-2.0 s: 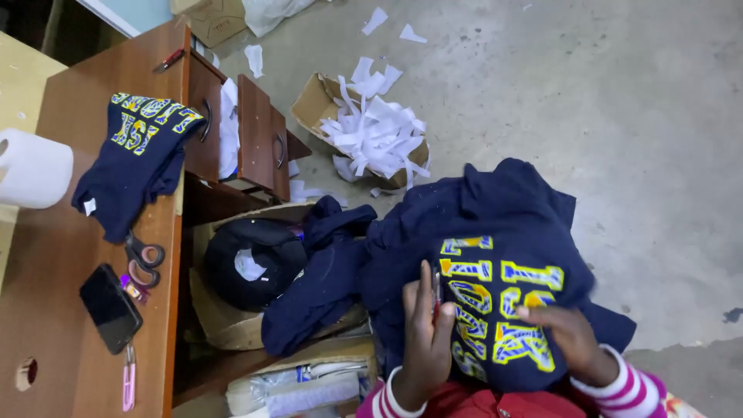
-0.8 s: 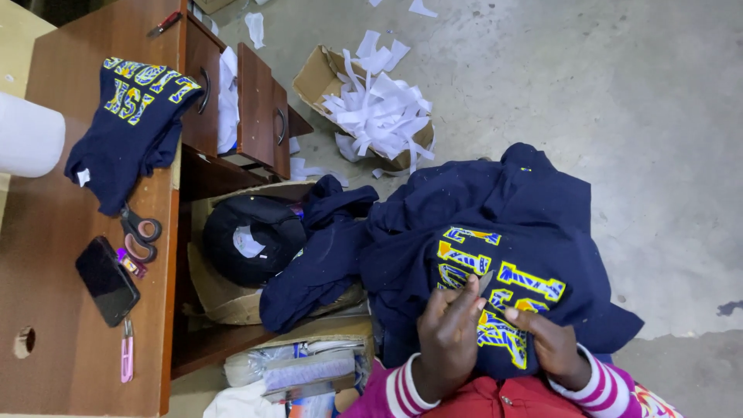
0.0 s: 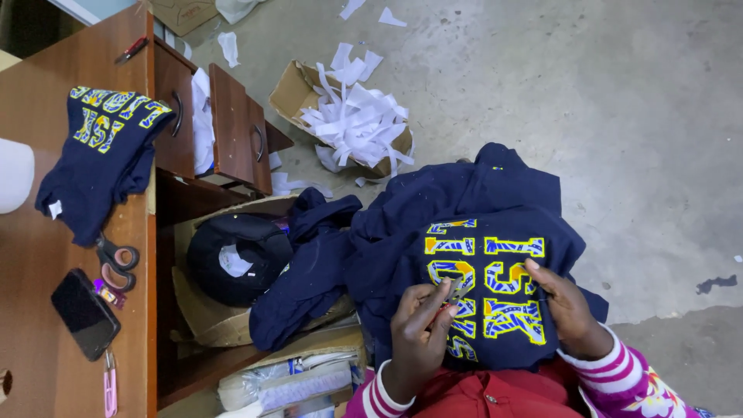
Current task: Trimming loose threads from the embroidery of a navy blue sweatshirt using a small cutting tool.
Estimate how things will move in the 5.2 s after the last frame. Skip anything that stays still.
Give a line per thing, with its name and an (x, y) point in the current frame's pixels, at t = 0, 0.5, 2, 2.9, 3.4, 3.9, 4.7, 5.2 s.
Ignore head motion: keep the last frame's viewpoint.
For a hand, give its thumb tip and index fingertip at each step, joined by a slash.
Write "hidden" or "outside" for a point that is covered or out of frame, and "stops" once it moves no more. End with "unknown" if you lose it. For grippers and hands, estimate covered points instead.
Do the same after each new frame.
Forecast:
small red-handled thread snips: (450, 295) (455, 301) (469, 292) (468, 294) (470, 295) (466, 295) (498, 305) (452, 307)
left hand: (449, 306)/(444, 280) (457, 316)/(444, 290) (469, 308)/(458, 286) (469, 309)/(455, 287) (468, 310)/(460, 287) (464, 309)/(453, 286) (491, 322)/(492, 298) (456, 323)/(470, 328)
right hand: (534, 277)/(518, 262) (527, 268)/(495, 266) (513, 306)/(503, 291) (506, 310)/(495, 287) (506, 312)/(494, 288) (540, 313)/(527, 297) (544, 260)/(519, 246) (529, 252)/(535, 252)

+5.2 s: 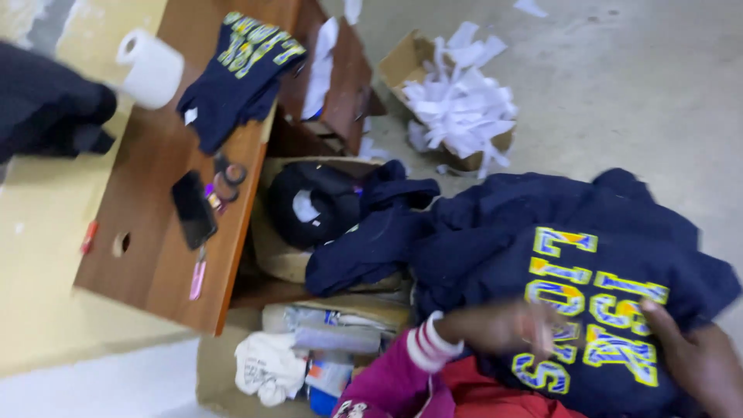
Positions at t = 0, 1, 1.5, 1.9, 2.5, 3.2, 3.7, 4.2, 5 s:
small red-handled thread snips: (536, 327) (345, 205) (344, 214) (343, 224) (341, 248) (370, 253) (414, 272) (452, 277) (570, 388)
navy ISK LIONS sweatshirt: (586, 296) (571, 289) (571, 289) (571, 289) (571, 289) (571, 289) (571, 289) hidden hidden
navy ISK LIONS sweatshirt: (366, 246) (373, 229) (374, 217) (376, 221) (369, 219) (499, 279) (507, 274) (578, 286) (566, 290)
left hand: (538, 345)/(549, 355) (340, 209)/(347, 209) (315, 205)/(323, 202) (327, 205)/(339, 197) (384, 214)/(399, 219) (380, 253)/(383, 240) (418, 263)/(424, 251) (462, 274)/(472, 258) (553, 374)/(593, 386)
right hand: (649, 305)/(652, 306) (594, 293)/(584, 286) (573, 299)/(568, 293) (570, 298)/(561, 294) (552, 307)/(543, 285) (587, 329)/(575, 307) (587, 299)/(569, 281) (680, 378)/(643, 343) (634, 319)/(596, 308)

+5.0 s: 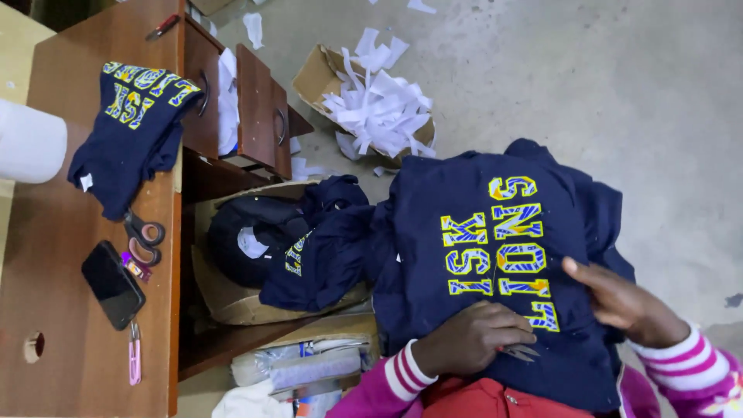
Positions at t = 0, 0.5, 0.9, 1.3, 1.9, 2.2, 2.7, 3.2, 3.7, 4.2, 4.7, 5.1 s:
small red-handled thread snips: (517, 351) (437, 275) (474, 287) (480, 285) (482, 291) (481, 290) (481, 288) (480, 286) (481, 272) (480, 279) (469, 270) (477, 268)
left hand: (500, 343)/(534, 342) (438, 275)/(441, 260) (469, 298)/(467, 272) (473, 296)/(476, 276) (470, 300)/(478, 281) (470, 299)/(477, 279) (468, 295)/(476, 277) (467, 294)/(476, 277) (471, 285)/(476, 264) (478, 294)/(475, 270) (464, 284)/(459, 263) (463, 284)/(471, 264)
right hand: (552, 271)/(523, 270) (533, 291)/(522, 285) (528, 288)/(513, 282) (539, 301)/(527, 291) (538, 294)/(526, 285) (535, 291)/(523, 284) (537, 295)/(525, 285) (538, 295)/(525, 286) (536, 302)/(526, 293) (541, 302)/(524, 291) (538, 316)/(534, 304) (532, 303)/(509, 290)

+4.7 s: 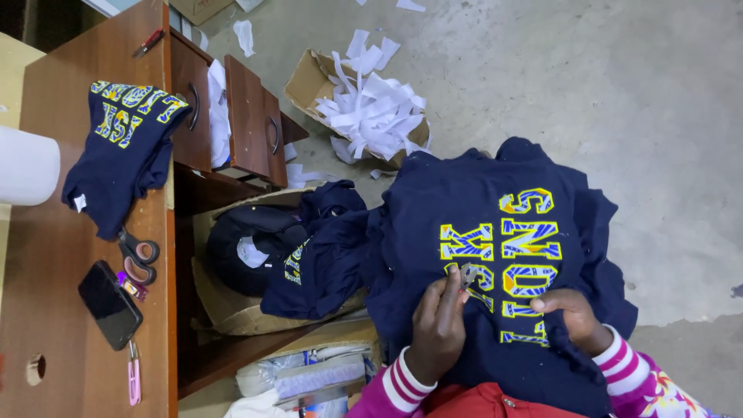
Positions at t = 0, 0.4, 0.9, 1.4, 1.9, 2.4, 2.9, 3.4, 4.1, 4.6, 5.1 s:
small red-handled thread snips: (466, 278) (473, 275) (476, 286) (475, 287) (484, 298) (485, 300) (484, 303) (488, 287) (486, 287) stops
left hand: (461, 291)/(455, 270) (460, 292)/(466, 271) (472, 301)/(470, 280) (469, 301)/(469, 280) (467, 304)/(480, 287) (461, 304)/(482, 290) (462, 302)/(481, 294) (464, 287)/(486, 276) (462, 288)/(483, 278) stops
right hand: (540, 316)/(536, 304) (534, 304)/(511, 291) (535, 316)/(526, 301) (534, 314)/(526, 299) (531, 278)/(509, 277) (535, 276)/(516, 278) (533, 278)/(515, 276) (542, 303)/(526, 290) stops

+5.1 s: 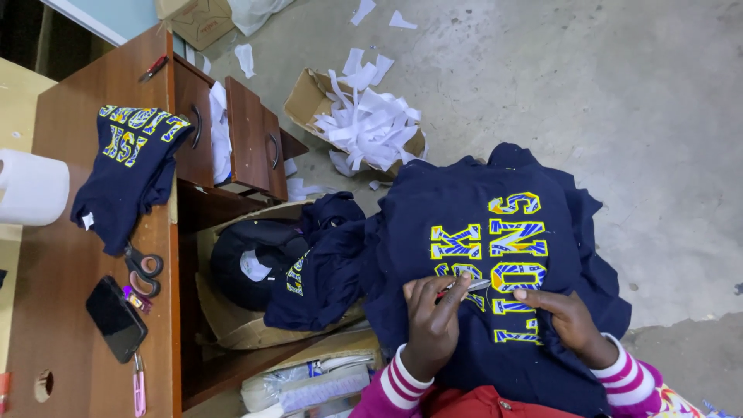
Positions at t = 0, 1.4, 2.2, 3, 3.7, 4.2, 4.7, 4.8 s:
small red-handled thread snips: (470, 287) (482, 282) (488, 272) (514, 282) (507, 287) (501, 287) (501, 307) (478, 301)
left hand: (455, 290)/(467, 275) (472, 285)/(480, 269) (478, 278)/(478, 261) (507, 293)/(504, 272) (494, 292)/(506, 276) (498, 294)/(497, 272) (516, 321)/(504, 282) (499, 311)/(495, 293)
right hand: (538, 307)/(519, 295) (512, 306)/(507, 275) (534, 286)/(521, 256) (522, 295)/(520, 281) (522, 298)/(522, 271) (540, 301)/(524, 290) (543, 298)/(529, 276) (541, 292)/(533, 270)

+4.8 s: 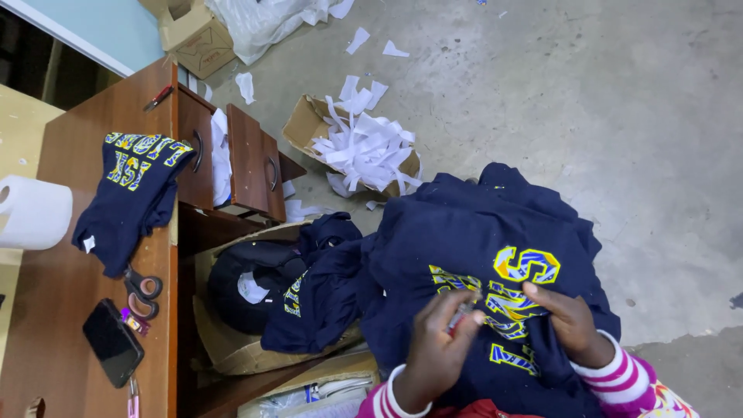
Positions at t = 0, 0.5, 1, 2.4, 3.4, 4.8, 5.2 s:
small red-handled thread snips: (464, 311) (402, 285) (471, 278) (475, 284) (445, 311) (513, 321) (513, 317)
navy ISK LIONS sweatshirt: (483, 288) (485, 282) (479, 285) (480, 280) (480, 270) stops
left hand: (485, 320)/(481, 303) (413, 275)/(402, 246) (466, 292)/(459, 266) (473, 292)/(471, 272) (456, 307)/(458, 283) (501, 326)/(511, 307) (508, 328)/(508, 299)
right hand: (529, 304)/(520, 283) (515, 320)/(503, 302) (514, 330)/(505, 308) (512, 311)/(503, 295) (532, 274)/(517, 255) (530, 288)/(522, 270) (540, 288)/(525, 272)

